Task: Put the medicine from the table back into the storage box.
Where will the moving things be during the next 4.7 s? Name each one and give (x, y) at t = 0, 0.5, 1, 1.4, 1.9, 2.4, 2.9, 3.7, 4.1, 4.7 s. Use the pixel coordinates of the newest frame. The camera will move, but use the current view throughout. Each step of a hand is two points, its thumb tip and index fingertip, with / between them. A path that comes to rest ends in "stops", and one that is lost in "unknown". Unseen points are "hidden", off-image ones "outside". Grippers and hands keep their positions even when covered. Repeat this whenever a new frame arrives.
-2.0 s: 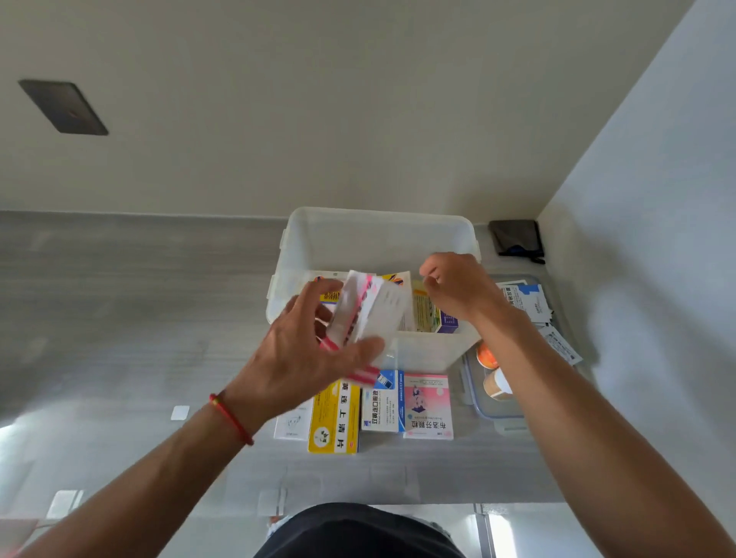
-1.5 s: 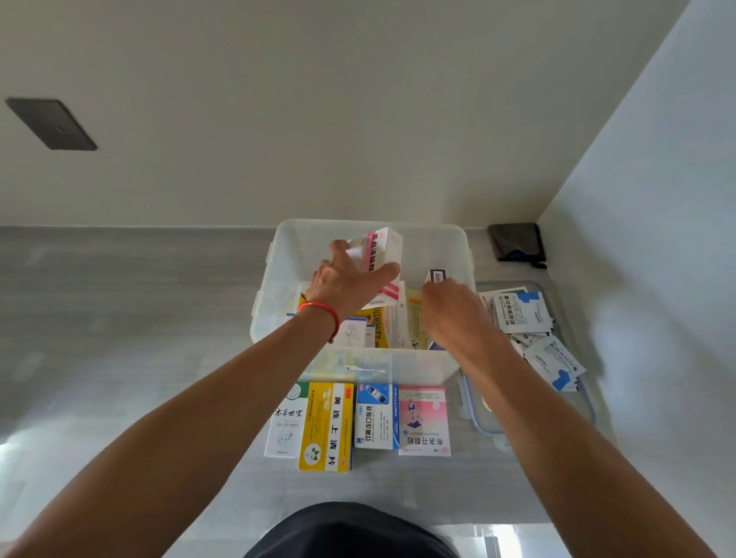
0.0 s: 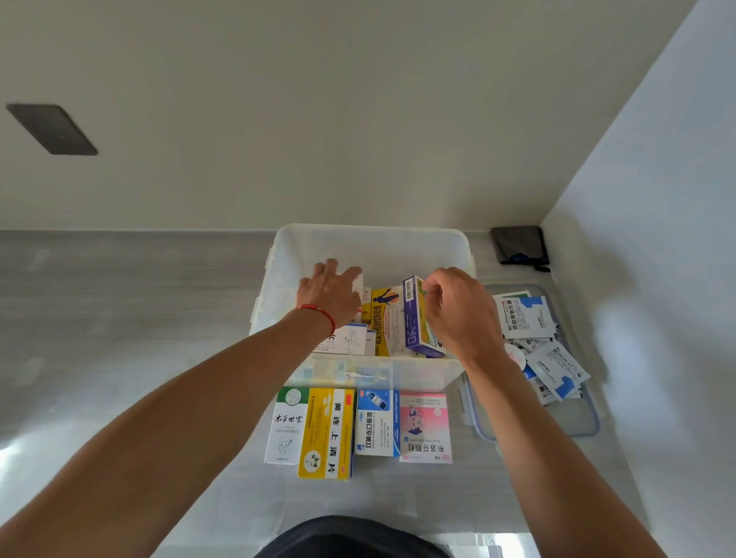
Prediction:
white medicine box with pink stripes: (354, 290) (333, 295) (321, 308) stops
pink medicine box: (424, 428) (424, 428) (424, 428) (422, 429) (405, 365) (317, 290) (310, 294) stops
long yellow medicine box: (327, 433) (327, 433) (327, 433) (327, 433) (327, 433) (327, 433) (327, 433) (326, 430) (321, 435) (410, 284)
left hand: (357, 293)/(351, 272) (315, 300)/(316, 299) (336, 422)/(352, 412) (337, 448)/(350, 414) (372, 362)/(377, 339) (278, 318)/(280, 289) (246, 375)/(250, 367) (289, 425)/(270, 402) (313, 448)/(321, 435) (303, 297)/(308, 279)
right hand: (429, 282)/(428, 289) (432, 280)/(427, 285) (424, 445)/(437, 416) (430, 436)/(435, 425) (426, 356)/(425, 330) (345, 299)/(341, 301) (338, 286)/(324, 276) (330, 480)/(335, 429) (334, 462)/(336, 426) (454, 273)/(444, 268)

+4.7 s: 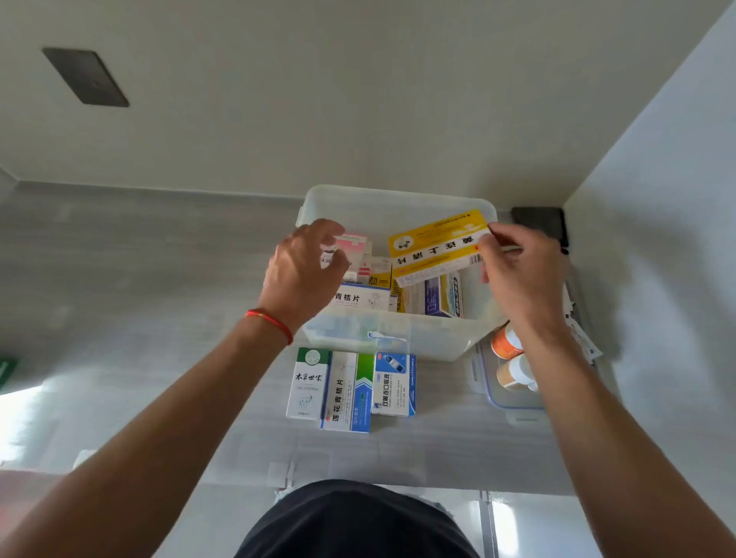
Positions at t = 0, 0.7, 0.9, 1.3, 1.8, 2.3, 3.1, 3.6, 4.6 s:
long yellow medicine box: (440, 246) (403, 257) (401, 258) (401, 258) (401, 258) (401, 258) hidden hidden hidden
white, blue and green medicine box: (348, 391) (348, 391) (348, 391) (348, 391) (348, 379) (367, 360) (403, 251) stops
blue and white medicine box: (394, 383) (394, 383) (394, 383) (394, 383) (394, 383) (394, 383) (394, 383) (390, 381) (463, 260)
white medicine box with green top: (308, 383) (308, 383) (308, 383) (308, 383) (308, 383) (308, 383) (308, 383) (311, 374) (315, 331)
left hand: (336, 253)/(340, 236) (319, 272)/(330, 253) (276, 330)/(280, 315) (333, 402)/(305, 349) (307, 372)/(302, 354) (327, 353)/(339, 357) (276, 344)/(285, 329) (332, 398)/(295, 357) (314, 357)/(322, 288)
right hand: (485, 237)/(475, 232) (429, 268)/(420, 263) (431, 247)/(427, 232) (349, 418)/(346, 388) (348, 406)/(347, 388) (419, 352)/(402, 329) (420, 253)/(420, 247) (370, 406)/(386, 382) (470, 295)/(461, 238)

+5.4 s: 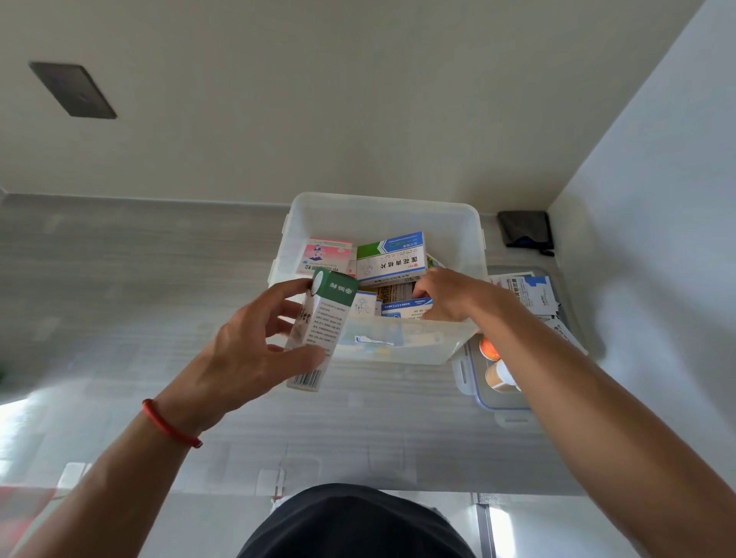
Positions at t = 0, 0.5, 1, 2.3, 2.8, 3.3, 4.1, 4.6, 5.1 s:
white medicine box with green top: (322, 328) (330, 323) (413, 259) (424, 317) stops
orange bottle with white cap: (489, 349) (489, 349) (489, 349) (499, 338) (516, 248) (444, 276) stops
white pill bottle: hidden hidden hidden (497, 313) (497, 313) (514, 295) (550, 256) (410, 271) (407, 291)
tan bottle with white cap: (500, 375) (500, 375) (500, 375) (500, 375) (500, 375) (500, 375) (500, 375) (500, 375) (528, 354)
left hand: (322, 349)/(319, 285) (331, 346)/(329, 284) (400, 286)/(406, 233) (407, 270)/(413, 274) (391, 261)/(400, 271) (398, 266)/(401, 281) (425, 277)/(427, 247) (402, 280)/(407, 248) (367, 270)/(397, 254)
right hand: (418, 321)/(417, 304) (443, 306)/(431, 310) (467, 241)/(460, 240) (497, 335)/(515, 323) (536, 253)/(551, 230) (488, 251)/(487, 243) (546, 256)/(568, 242) (526, 303)/(522, 298) (526, 357)/(537, 336)

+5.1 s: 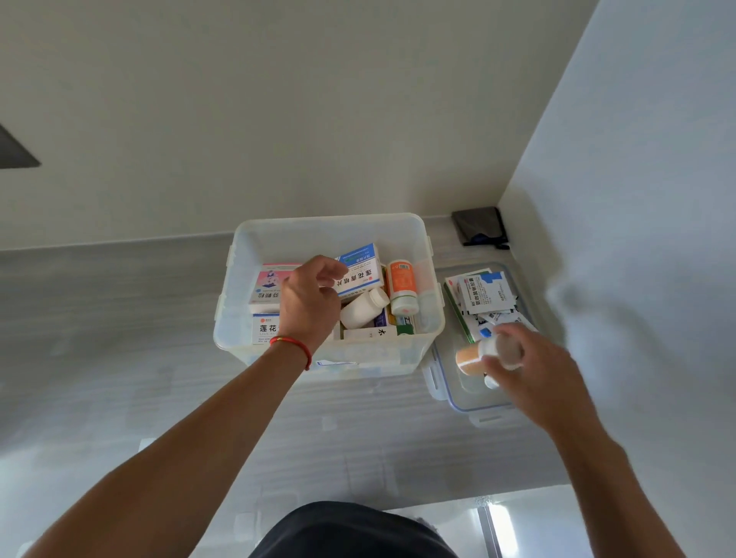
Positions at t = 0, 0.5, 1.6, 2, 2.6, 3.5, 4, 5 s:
tan bottle with white cap: (486, 354) (336, 282) (318, 280) stops
small white bottle: (491, 381) hidden (470, 295) (332, 303) (376, 305) hidden hidden hidden
bunch of white and blue sachets: (508, 326) (508, 326) (508, 326) (508, 326) (508, 326) (524, 341) (461, 295) (376, 311)
left hand: (317, 294)/(344, 274) (345, 300)/(343, 267) (317, 314)/(328, 284) (308, 315)/(335, 293) (354, 313)/(378, 296) (424, 299)/(421, 288) (440, 302)/(441, 288) (346, 311)/(356, 301)
right hand: (484, 358)/(492, 335) (393, 266)/(398, 255) (467, 291)/(472, 283) (405, 295)/(397, 278) (531, 306)/(522, 294) (520, 359)/(526, 336) (474, 304)/(465, 278) (456, 310)/(477, 270)

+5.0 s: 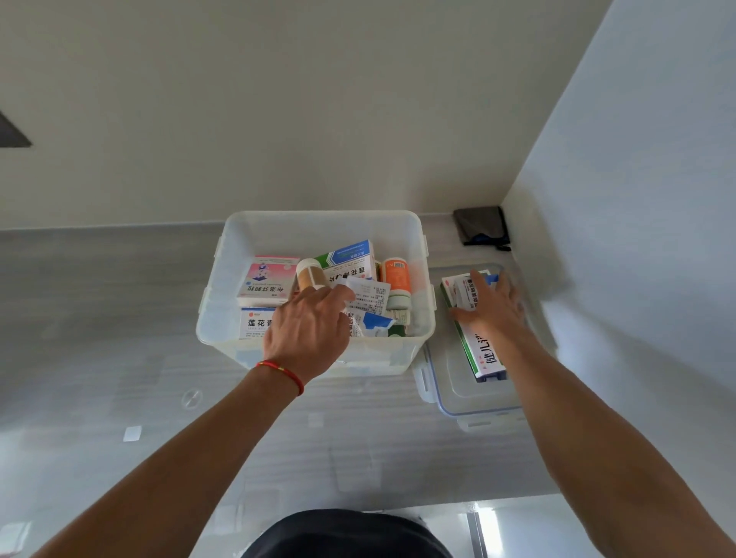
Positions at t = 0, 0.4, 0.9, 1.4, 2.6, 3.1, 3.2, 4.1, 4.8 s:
bunch of white and blue sachets: (474, 292) (476, 293) (516, 265) (322, 253) (311, 254) stops
bunch of white and blue sachets: hidden hidden (481, 306) hidden (473, 237) hidden hidden hidden hidden
large green and white medicine box: (481, 336) (481, 336) (481, 336) (481, 336) (481, 336) (481, 336) (481, 336) (397, 231) (339, 300)
left hand: (334, 310)/(345, 299) (334, 308)/(347, 291) (338, 305)/(348, 283) (317, 253)/(314, 249) (269, 277)/(286, 275) (301, 276)/(300, 273) (315, 281)/(309, 277) (272, 267)/(275, 250) (327, 299)/(317, 277)
right hand: (451, 311)/(475, 271) (467, 302)/(475, 277) (524, 269)/(523, 256) (415, 244)/(419, 229) (458, 225)/(471, 219) (404, 253)/(402, 238) (469, 277)/(469, 264) (406, 289)/(422, 208) (471, 298)/(467, 289)

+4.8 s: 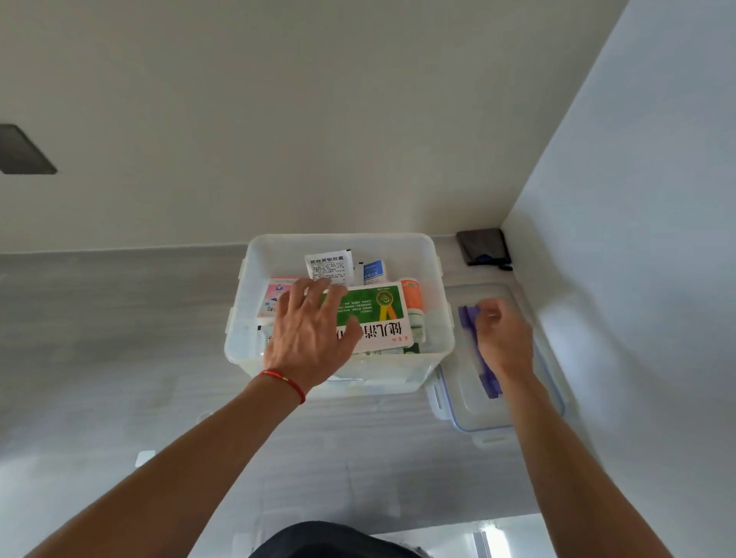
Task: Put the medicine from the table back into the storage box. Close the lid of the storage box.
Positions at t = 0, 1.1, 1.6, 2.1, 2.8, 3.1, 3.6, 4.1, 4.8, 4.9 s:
clear lid with purple handle: (489, 354) (514, 333) (419, 282) (330, 290) (337, 290) (338, 290) (342, 291) stops
left hand: (352, 317)/(340, 296) (341, 314)/(334, 304) (292, 259)/(315, 263) (231, 292)/(227, 294) (230, 295)/(224, 262) (233, 296)/(226, 264) (238, 297)/(234, 267) (225, 291)/(238, 295) (305, 232)/(307, 239) (310, 231)/(307, 240)
right hand: (485, 316)/(480, 307) (525, 322)/(528, 314) (458, 251)/(443, 229) (354, 275)/(351, 252) (436, 270)/(446, 267) (438, 271)/(435, 270) (441, 271)/(428, 283) (443, 273)/(434, 281) (364, 232)/(372, 242) (363, 232)/(374, 240)

